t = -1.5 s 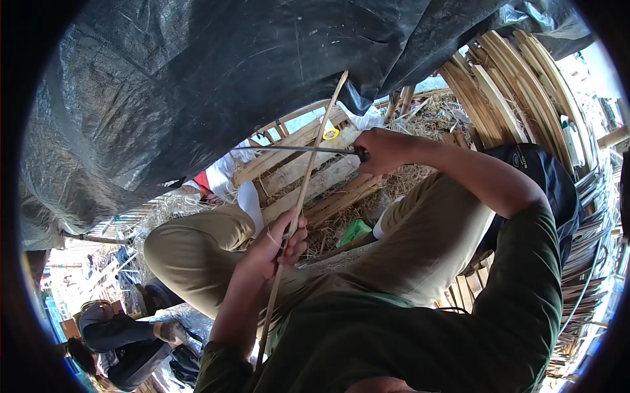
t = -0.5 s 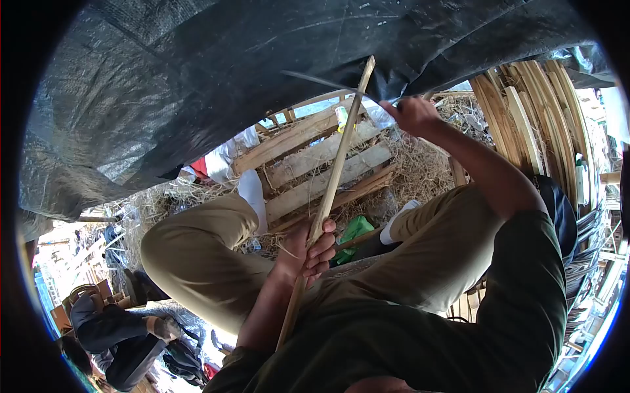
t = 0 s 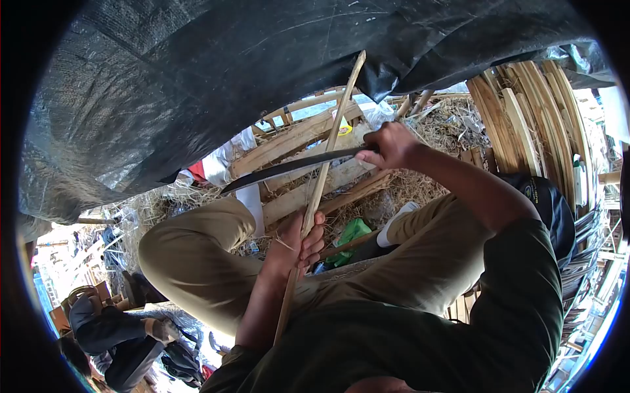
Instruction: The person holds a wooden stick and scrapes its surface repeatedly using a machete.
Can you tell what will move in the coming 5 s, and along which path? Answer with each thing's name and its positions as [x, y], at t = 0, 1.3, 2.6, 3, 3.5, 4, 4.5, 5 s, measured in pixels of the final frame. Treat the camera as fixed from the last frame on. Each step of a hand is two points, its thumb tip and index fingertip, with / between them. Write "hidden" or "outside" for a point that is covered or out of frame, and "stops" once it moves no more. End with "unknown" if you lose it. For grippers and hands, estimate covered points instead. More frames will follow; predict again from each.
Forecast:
machete with dark handle: [317, 159] [312, 176] [301, 171] [300, 165] [293, 204] [325, 132] [327, 133] [302, 195]
right hand: [359, 156]/[376, 147] [349, 178]/[369, 160] [339, 180]/[360, 164] [335, 174]/[360, 163] [333, 191]/[354, 172] [353, 141]/[382, 151] [354, 143]/[375, 153] [347, 185]/[362, 172]

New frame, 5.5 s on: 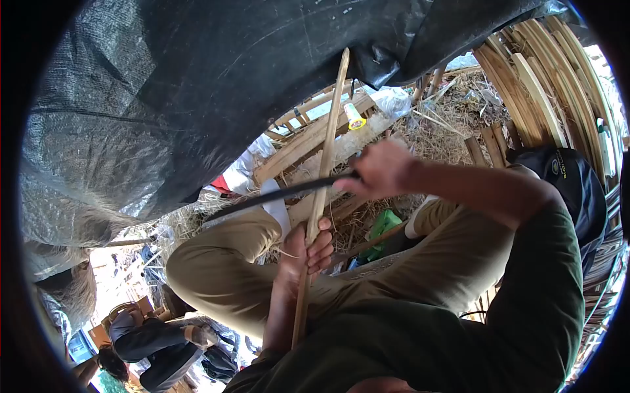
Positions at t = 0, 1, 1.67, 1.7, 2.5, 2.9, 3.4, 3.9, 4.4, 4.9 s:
machete with dark handle: [300, 189] [317, 148] [342, 98] [343, 97] [323, 121] [320, 115] [305, 134] [324, 120] [313, 148] [312, 146]
left hand: [315, 217]/[325, 228] [315, 221]/[323, 231] [312, 220]/[321, 232] [313, 220]/[322, 232] [315, 229]/[321, 242] [314, 223]/[321, 238] [316, 226]/[321, 240] [319, 230]/[326, 242] [314, 228]/[327, 243] [313, 224]/[327, 240]
right hand: [338, 191]/[369, 174] [345, 158]/[375, 149] [383, 119]/[392, 111] [385, 117]/[391, 109] [352, 126]/[365, 122] [350, 124]/[368, 119] [339, 141]/[355, 139] [345, 122]/[366, 131] [345, 155]/[363, 153] [346, 142]/[362, 145]

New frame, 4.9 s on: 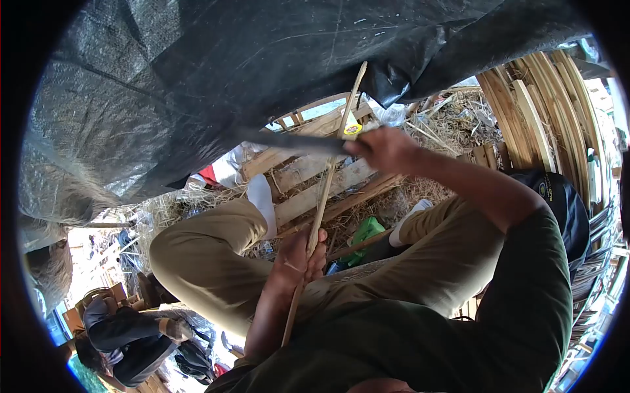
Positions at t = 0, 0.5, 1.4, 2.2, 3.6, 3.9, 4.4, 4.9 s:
long thin wooden stick: [323, 198] [323, 199] [328, 220] [338, 223] [333, 217] [329, 215] [324, 202] [324, 202]
machete with dark handle: [315, 144] [332, 128] [301, 197] [305, 214] [346, 133] [329, 136] [328, 117] [301, 168]
left hand: [310, 223]/[323, 240] [313, 224]/[322, 238] [325, 234]/[333, 241] [336, 233]/[346, 245] [325, 232]/[335, 247] [320, 235]/[328, 251] [314, 228]/[323, 241] [315, 228]/[325, 242]
right hand: [349, 145]/[364, 150] [355, 145]/[368, 146] [350, 204]/[348, 193] [335, 229]/[357, 236] [385, 143]/[397, 145] [361, 148]/[372, 148] [359, 127]/[370, 133] [344, 173]/[353, 167]

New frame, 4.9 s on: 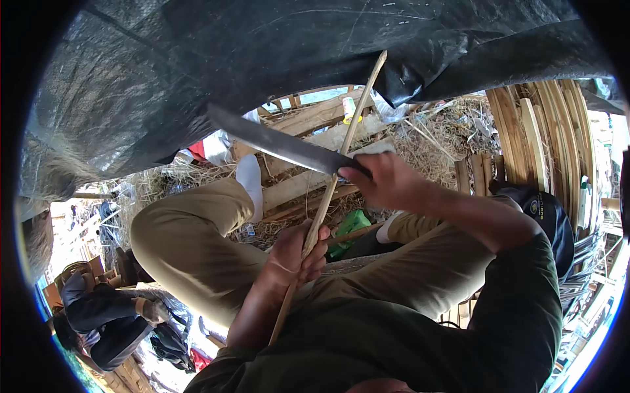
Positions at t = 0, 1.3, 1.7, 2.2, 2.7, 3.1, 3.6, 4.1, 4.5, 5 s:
long thin wooden stick: [328, 194] [340, 206] [343, 204] [345, 205] [328, 200] [330, 202] [330, 202] [329, 196] stops
machete with dark handle: [305, 154] [303, 192] [309, 189] [322, 208] [399, 102] [354, 104] [311, 146] [354, 109] [319, 145] [337, 124]
left hand: [315, 220]/[324, 237] [325, 225]/[338, 239] [327, 223]/[340, 239] [335, 222]/[345, 238] [320, 223]/[326, 234] [317, 219]/[327, 237] [315, 229]/[324, 246] [312, 224]/[322, 241] stops
right hand: [352, 165]/[359, 159] [348, 214]/[355, 211] [341, 212]/[367, 223] [357, 221]/[374, 255] [419, 134]/[416, 173] [392, 137]/[399, 147] [352, 152]/[361, 149] [378, 125]/[387, 136] [358, 158]/[371, 158] [368, 145]/[372, 142]

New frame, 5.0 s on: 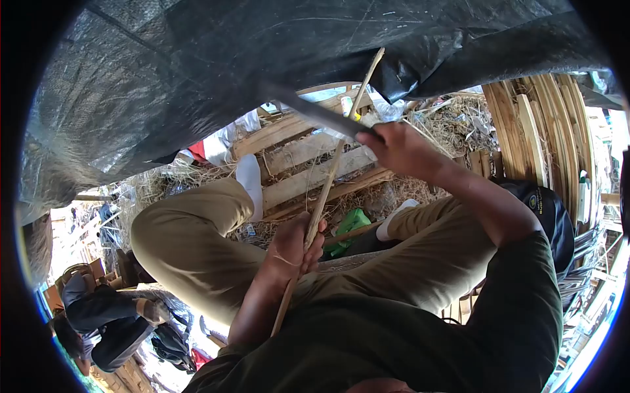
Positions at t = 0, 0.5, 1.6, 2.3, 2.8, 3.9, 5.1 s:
long thin wooden stick: [326, 189] [329, 195] [338, 205] [337, 206] [341, 207] [338, 204] [331, 196]
machete with dark handle: [335, 121] [303, 168] [300, 211] [307, 199] [304, 208] [351, 130] [344, 106]
left hand: [311, 217]/[321, 231] [319, 216]/[328, 229] [323, 229]/[329, 246] [322, 226]/[334, 241] [326, 228]/[329, 250] [319, 223]/[338, 233] [309, 221]/[323, 239]
right hand: [366, 141]/[369, 138] [345, 187]/[358, 182] [346, 231]/[351, 225] [334, 224]/[352, 241] [335, 232]/[350, 236] [395, 189]/[404, 171] [367, 118]/[381, 126]

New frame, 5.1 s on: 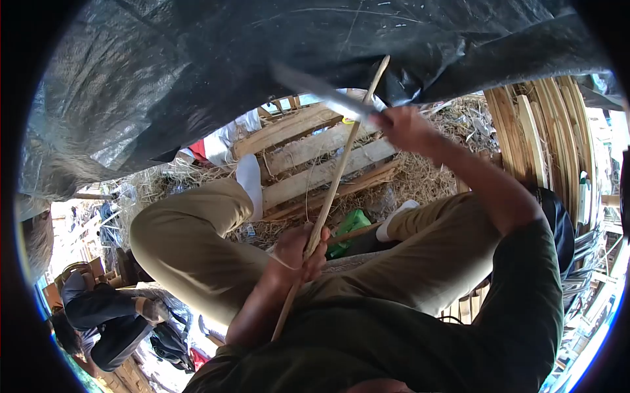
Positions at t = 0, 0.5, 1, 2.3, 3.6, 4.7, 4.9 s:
machete with dark handle: [345, 105] [314, 133] [329, 109] [336, 112] [305, 151] [305, 149] [336, 114]
right hand: [367, 118]/[382, 125] [355, 149]/[368, 153] [363, 124]/[379, 132] [358, 140]/[370, 142] [353, 162]/[366, 164] [346, 164]/[357, 171] [357, 146]/[370, 148]

